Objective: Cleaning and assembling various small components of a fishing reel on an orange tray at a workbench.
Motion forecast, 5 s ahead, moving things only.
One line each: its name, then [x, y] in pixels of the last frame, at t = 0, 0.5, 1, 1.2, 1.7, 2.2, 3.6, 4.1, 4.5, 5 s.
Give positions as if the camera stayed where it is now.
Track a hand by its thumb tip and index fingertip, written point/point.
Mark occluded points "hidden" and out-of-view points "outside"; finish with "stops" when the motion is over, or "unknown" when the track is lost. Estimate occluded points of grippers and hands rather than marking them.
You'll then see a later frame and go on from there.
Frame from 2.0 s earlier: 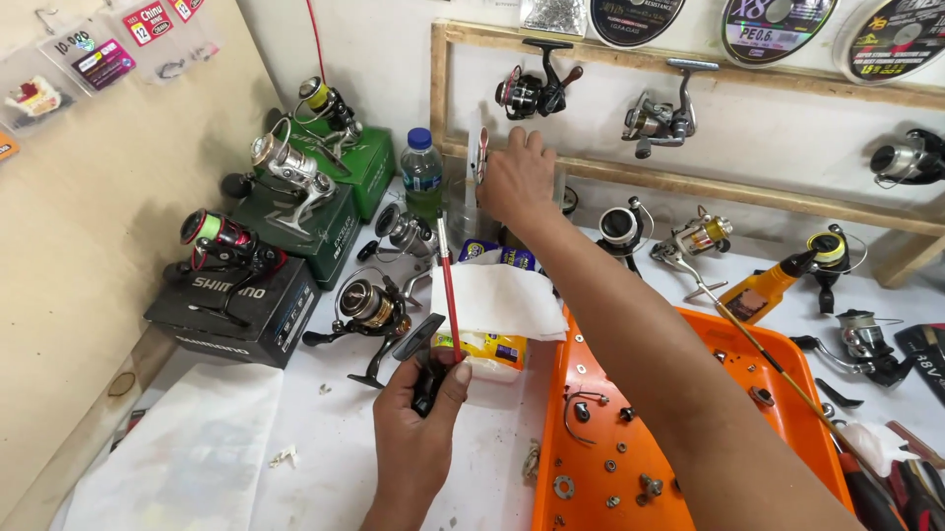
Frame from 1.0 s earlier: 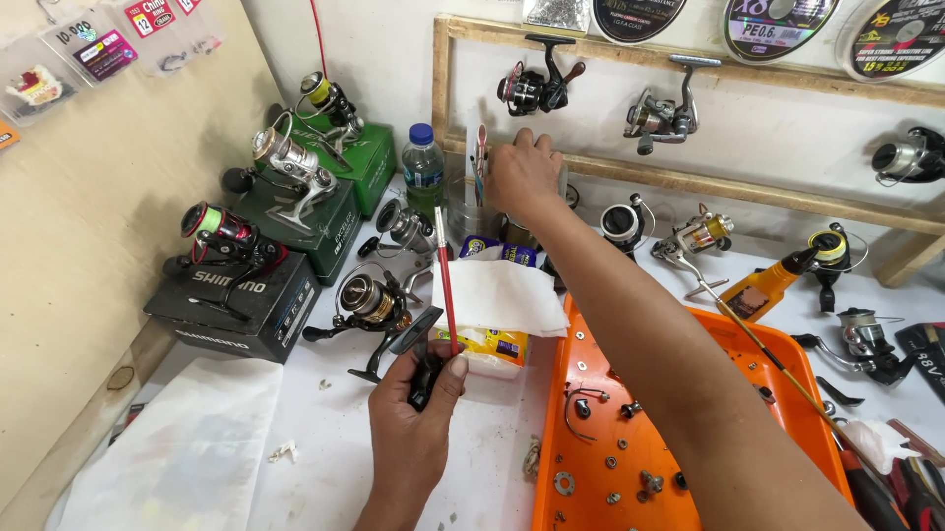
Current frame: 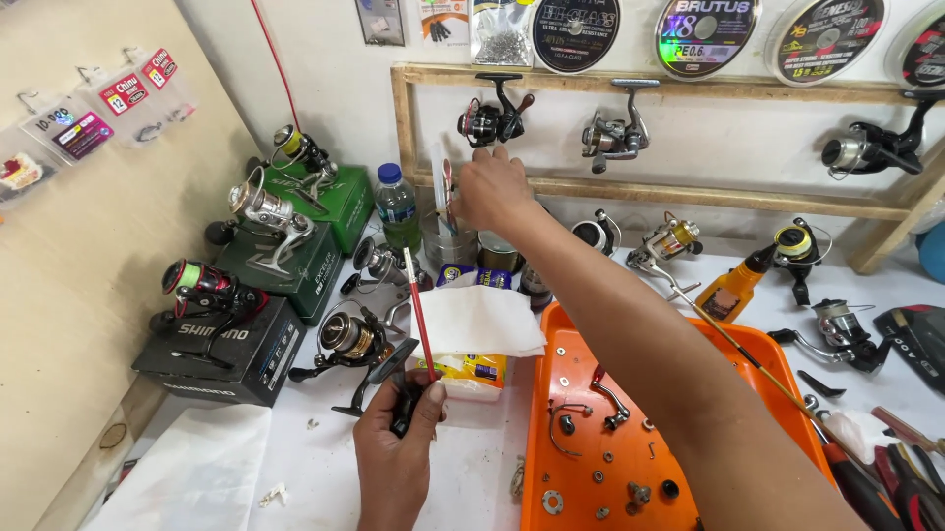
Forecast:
red-handled paintbrush: [419, 319] [409, 322] [461, 385] [541, 436] [582, 343] [570, 318] [564, 328] stops
black fishing reel body: [402, 392] [398, 395] [424, 445] [485, 500] [547, 376] [565, 330] outside stops
translucent yellowish grease tube: hidden hidden [594, 308] [705, 367] [831, 460] [816, 495] outside outside [621, 449] [621, 456]
small yellowish grease cap: hidden hidden [615, 269] [739, 328] [894, 438] [871, 476] outside [848, 513] [781, 516] outside
left hand: [438, 387]/[435, 382] [438, 382]/[432, 374] [462, 456]/[458, 446] [505, 519]/[497, 511] [534, 399]/[538, 379] [535, 350]/[538, 350] outside outside [631, 490]/[620, 442] [627, 490]/[620, 445]
right hand: [455, 206]/[474, 196] [462, 178]/[479, 171] [602, 280]/[607, 253] [724, 345]/[731, 318] [889, 457]/[884, 417] [875, 493]/[857, 455] outside/[810, 512] outside/[822, 477] outside/[765, 489] outside

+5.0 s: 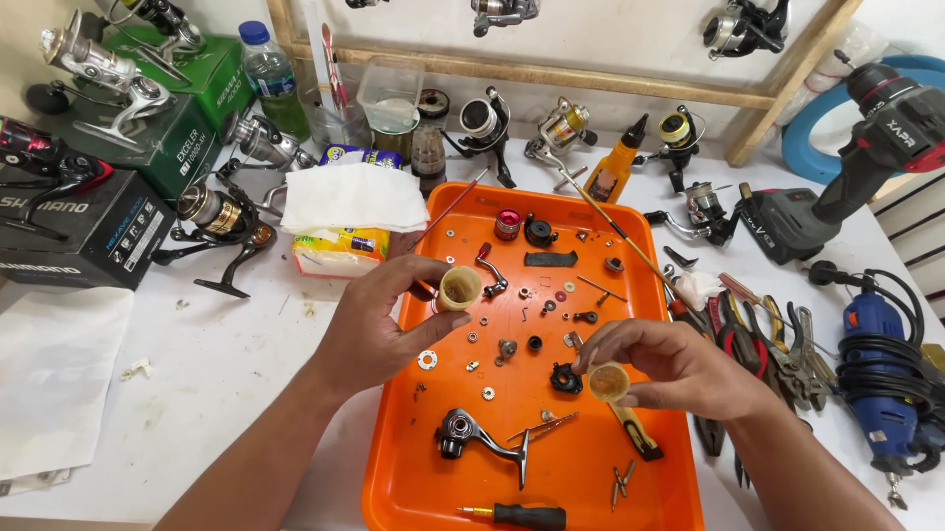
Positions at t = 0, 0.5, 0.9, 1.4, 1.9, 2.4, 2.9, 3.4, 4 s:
translucent yellowish grease tube: [459, 288] [429, 263] [324, 192] [299, 135] [315, 42] [329, 66] [341, 85] hidden hidden
small yellowish grease cap: [608, 381] [576, 373] [535, 376] [542, 387] stops
left hand: [462, 317]/[458, 278] [438, 292]/[425, 253] [349, 220]/[319, 196] [326, 154]/[302, 140] [335, 59]/[307, 44] [347, 84]/[316, 60] [352, 85]/[318, 91] [374, 64]/[358, 73] [448, 259]/[448, 256]
right hand: [616, 399]/[591, 362] [585, 389]/[568, 352] [545, 391]/[530, 363] [558, 411]/[546, 359] [576, 406]/[563, 357] [580, 408]/[565, 358] [581, 412]/[567, 360] [584, 390]/[572, 354] [531, 340]/[536, 334]

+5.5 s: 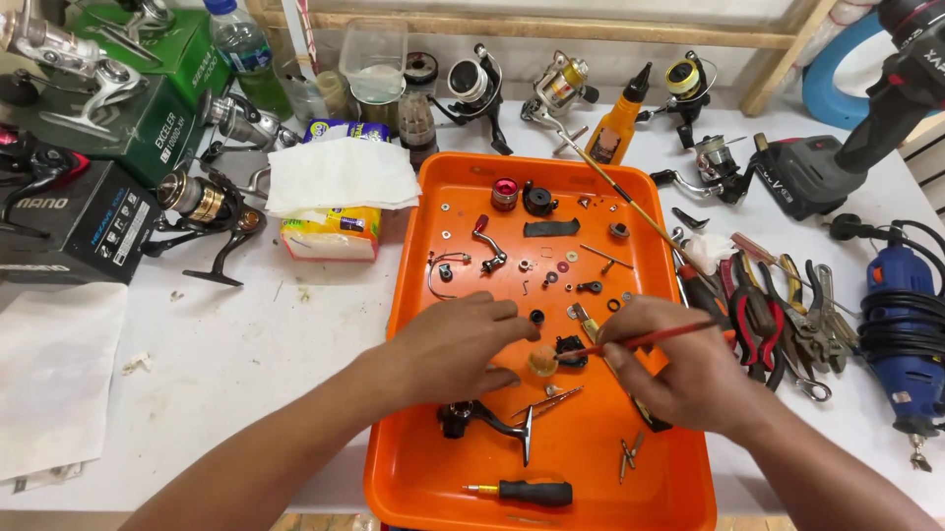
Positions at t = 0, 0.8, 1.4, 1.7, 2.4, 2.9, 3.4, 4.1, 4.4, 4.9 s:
red-handled paintbrush: [647, 339] [633, 356] [597, 377] [594, 385] [614, 389] [697, 306] [687, 283] [710, 339] [688, 364] [666, 393]
black fishing reel body: [474, 416] [474, 416] [474, 416] [474, 416] [474, 416] [474, 416] [503, 420] [503, 290] [515, 296] [524, 300]
left hand: [513, 379]/[526, 341] [517, 383]/[524, 348] [527, 360]/[521, 354] [525, 357]/[519, 355] [534, 367]/[519, 347] [500, 404]/[517, 382] [498, 421]/[496, 415] [507, 267]/[524, 261] [505, 278]/[531, 261] [511, 314]/[547, 268]
right hand: [608, 344]/[602, 335] [591, 363]/[584, 353] [561, 378]/[560, 367] [558, 379]/[557, 372] [577, 382]/[572, 372] [675, 308]/[660, 306] [678, 279]/[667, 283] [666, 334]/[658, 322] [613, 351]/[615, 336] [603, 374]/[598, 356]

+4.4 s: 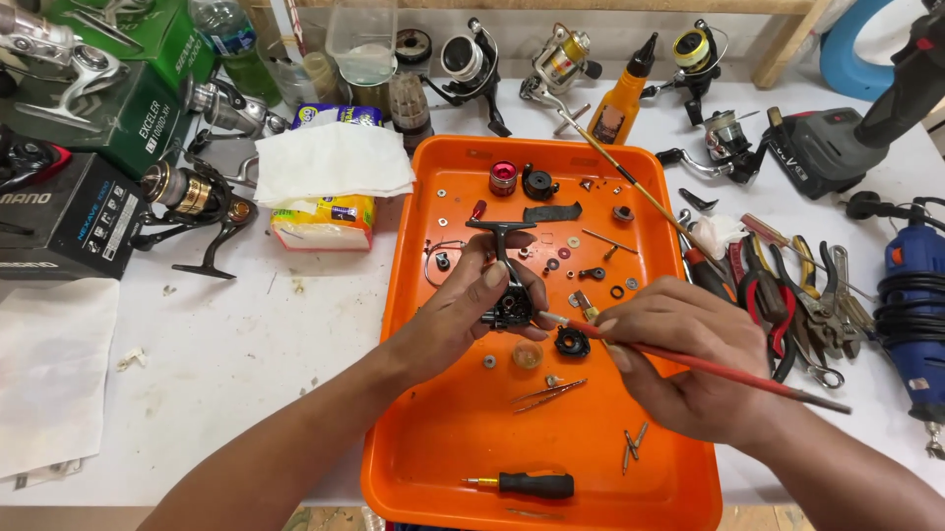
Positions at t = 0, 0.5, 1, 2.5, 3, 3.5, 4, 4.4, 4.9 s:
red-handled paintbrush: [694, 363] [670, 393] [684, 395] [682, 389] [685, 390] [646, 410] [607, 434] [608, 435] [634, 441]
black fishing reel body: [508, 292] [516, 299] stops
left hand: [500, 271]/[528, 251] [504, 311]/[544, 259] [504, 341]/[548, 286] [486, 318]/[535, 269] [489, 315]/[541, 252] [492, 314]/[546, 271] [492, 313]/[548, 270] [487, 310]/[548, 271] [481, 303]/[543, 251]
right hand: [613, 348]/[616, 333] [603, 372]/[598, 353] [611, 376]/[607, 357] [614, 369]/[608, 351] [620, 371]/[617, 354] [595, 375]/[580, 366] [580, 412]/[579, 400] [582, 419]/[577, 402] [603, 407]/[583, 397]

